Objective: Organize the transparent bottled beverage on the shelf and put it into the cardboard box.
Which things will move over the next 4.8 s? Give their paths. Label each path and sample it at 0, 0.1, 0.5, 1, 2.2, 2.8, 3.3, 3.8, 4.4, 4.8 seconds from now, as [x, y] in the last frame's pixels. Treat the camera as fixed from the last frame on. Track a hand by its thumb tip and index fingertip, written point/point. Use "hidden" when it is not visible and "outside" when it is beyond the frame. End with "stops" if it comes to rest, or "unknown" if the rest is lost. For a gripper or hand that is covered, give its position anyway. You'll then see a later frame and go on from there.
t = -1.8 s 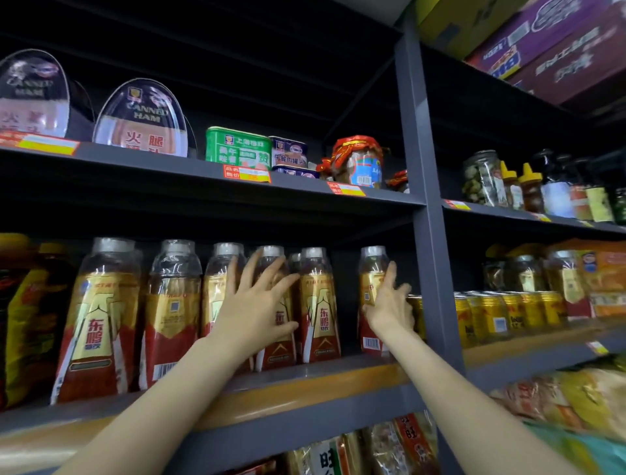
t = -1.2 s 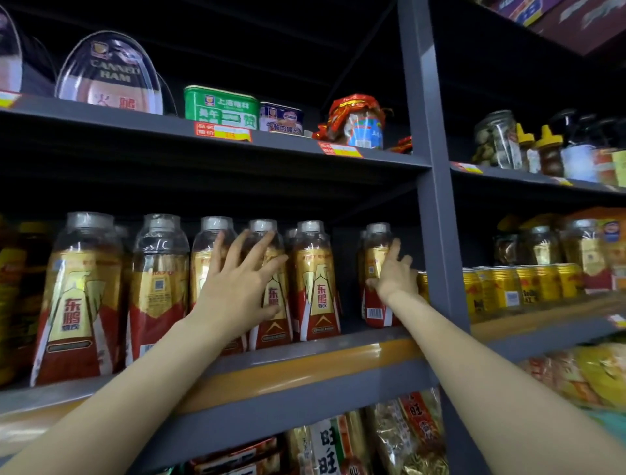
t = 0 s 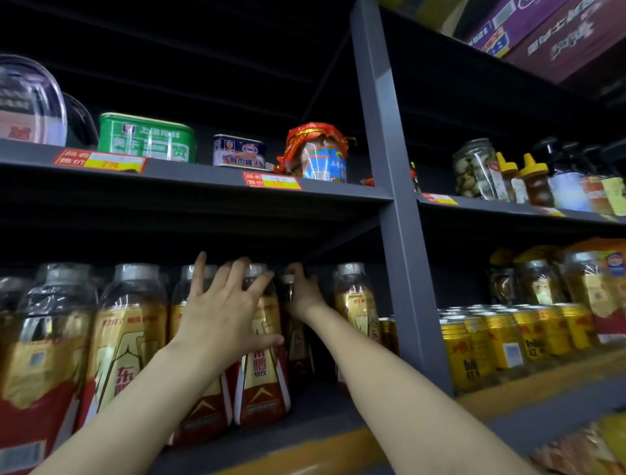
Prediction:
clear energy drink bottle with gold and red label: [296, 328] [298, 338] [261, 416] hidden hidden hidden hidden [268, 385] [299, 360] [325, 356]
left hand: [289, 326]/[277, 254] [288, 328]/[275, 255] [284, 327]/[271, 254] [256, 400]/[250, 300] [154, 435]/[132, 293] outside/[153, 319] [164, 382]/[191, 343] [232, 370]/[246, 298] [206, 373]/[237, 312] [205, 372]/[235, 315]
right hand: [280, 302]/[286, 270] [283, 303]/[288, 267] [293, 308]/[309, 256] [288, 249]/[323, 203] [240, 315]/[263, 325] [228, 315]/[239, 313] [234, 355]/[303, 216] [326, 342]/[373, 263] [336, 347]/[374, 272] [356, 339]/[389, 273]

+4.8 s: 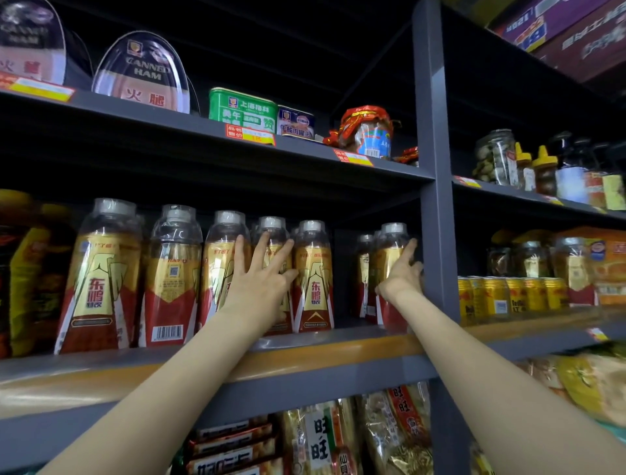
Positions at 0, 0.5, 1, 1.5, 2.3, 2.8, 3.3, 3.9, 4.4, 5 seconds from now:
clear energy drink bottle with gold and red label: [394, 277] [406, 275] [432, 249] stops
clear energy drink bottle with gold and red label: [313, 276] [313, 276] [311, 276] [355, 254] [321, 243] [336, 269] [310, 257] [324, 265] [439, 241] [389, 293]
left hand: [278, 296]/[299, 258] [286, 299]/[301, 260] [255, 293]/[259, 244] [262, 285]/[264, 240] [317, 287]/[276, 194] [307, 324]/[330, 218] [310, 297]/[294, 204] [286, 330]/[265, 256] [285, 309]/[285, 264] [272, 289]/[278, 259]
right hand: [385, 285]/[415, 238] [374, 280]/[390, 224] [290, 282]/[329, 250] [335, 279]/[365, 223] [359, 227]/[327, 244] [349, 230]/[339, 245] [341, 243]/[322, 267] [327, 266]/[323, 249] [325, 292]/[371, 212] [360, 242]/[367, 231]

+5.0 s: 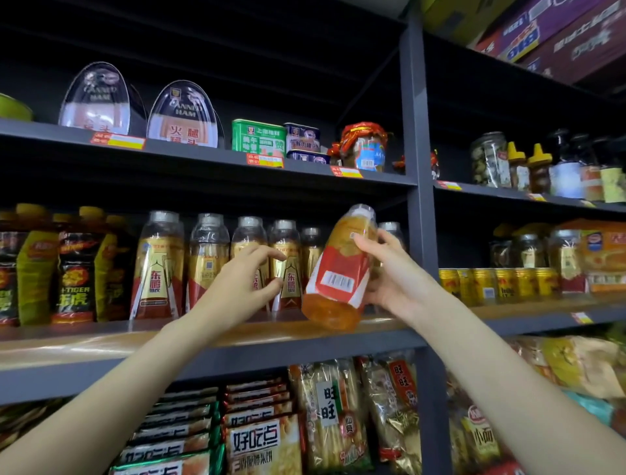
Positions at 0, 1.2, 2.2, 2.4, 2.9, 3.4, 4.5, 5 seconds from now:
clear energy drink bottle with gold and red label: [341, 267] [318, 259] [334, 266] [334, 266] hidden hidden hidden hidden
clear energy drink bottle with gold and red label: [311, 255] [311, 255] [308, 252] [313, 238] [339, 197] [306, 268] [324, 222] [345, 232]
left hand: [284, 276]/[288, 254] [290, 286]/[296, 235] [280, 301]/[287, 247] [282, 301]/[288, 246] [341, 251]/[338, 237] [312, 250]/[324, 259] [328, 269]/[307, 208] [298, 277]/[300, 247]
right hand: [349, 240]/[359, 230] [330, 276]/[331, 220] [303, 267]/[311, 220] [314, 268]/[328, 216] [359, 226]/[383, 163] [347, 220]/[357, 196] [354, 226]/[352, 235] [332, 261]/[368, 191]

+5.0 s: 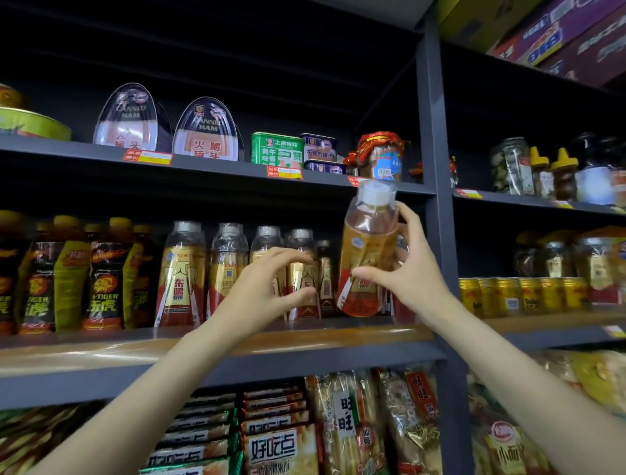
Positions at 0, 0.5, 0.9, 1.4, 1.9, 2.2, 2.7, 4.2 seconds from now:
clear energy drink bottle with gold and red label: [368, 249] [370, 247] [373, 273] [367, 274] [359, 276] stops
clear energy drink bottle with gold and red label: [326, 276] [326, 276] [326, 276] [326, 276] [326, 276] [326, 276] [330, 282] [356, 244]
left hand: [317, 288]/[318, 258] [300, 277]/[306, 256] [304, 274]/[309, 252] [313, 280]/[313, 249] [302, 287]/[309, 253] [313, 295]/[308, 248] [307, 301]/[307, 247] [350, 274]/[326, 211]
right hand: [350, 271]/[386, 202] [349, 261]/[384, 198] [357, 280]/[389, 226] [369, 289]/[355, 235] [365, 278]/[349, 239] [318, 271]/[319, 230] [317, 269]/[313, 231] [368, 229]/[370, 235]

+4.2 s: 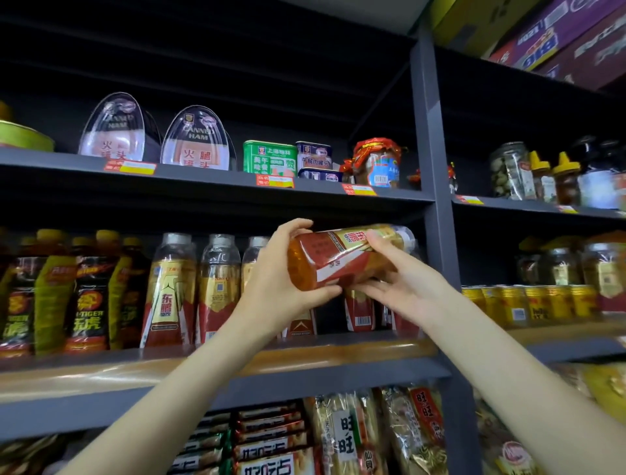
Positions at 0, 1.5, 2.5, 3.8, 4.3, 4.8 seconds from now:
clear energy drink bottle with gold and red label: [350, 255] [374, 289] [369, 289] [373, 262] stops
clear energy drink bottle with gold and red label: [298, 321] [298, 321] [298, 321] [323, 273] [289, 254] [278, 283]
left hand: [345, 287]/[318, 220] [305, 298]/[308, 267] [299, 292]/[302, 249] [297, 282]/[286, 246] [283, 270]/[276, 255] [260, 301]/[241, 284]
right hand: [363, 238]/[366, 245] [368, 307]/[386, 241] [368, 303]/[349, 277] [328, 268]/[365, 228] [336, 244]/[348, 228] [326, 267]/[339, 259]

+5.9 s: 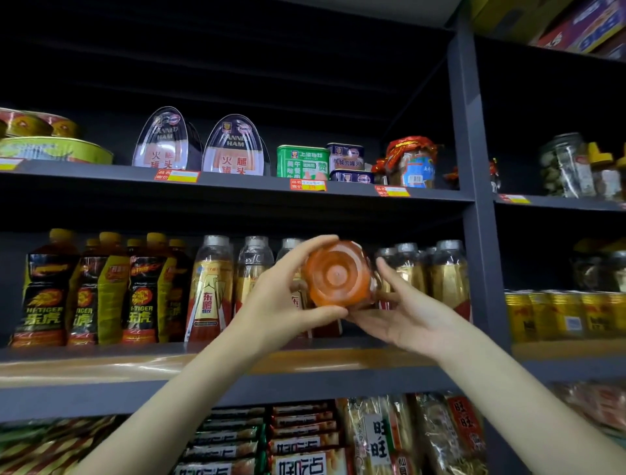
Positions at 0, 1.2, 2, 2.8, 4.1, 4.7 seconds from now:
clear energy drink bottle with gold and red label: [341, 275] [376, 292] [361, 293] hidden hidden [421, 305]
clear energy drink bottle with gold and red label: [310, 263] [310, 263] [310, 263] [360, 281] [348, 268] outside
left hand: [349, 312]/[342, 236] [299, 279]/[304, 250] [306, 299]/[303, 247] [309, 298]/[301, 248] [305, 309]/[291, 259] [599, 435]/[549, 352]
right hand: [370, 265]/[354, 286] [353, 299]/[392, 234] [355, 295]/[346, 247] [352, 286]/[384, 228] [404, 241]/[401, 219] outside

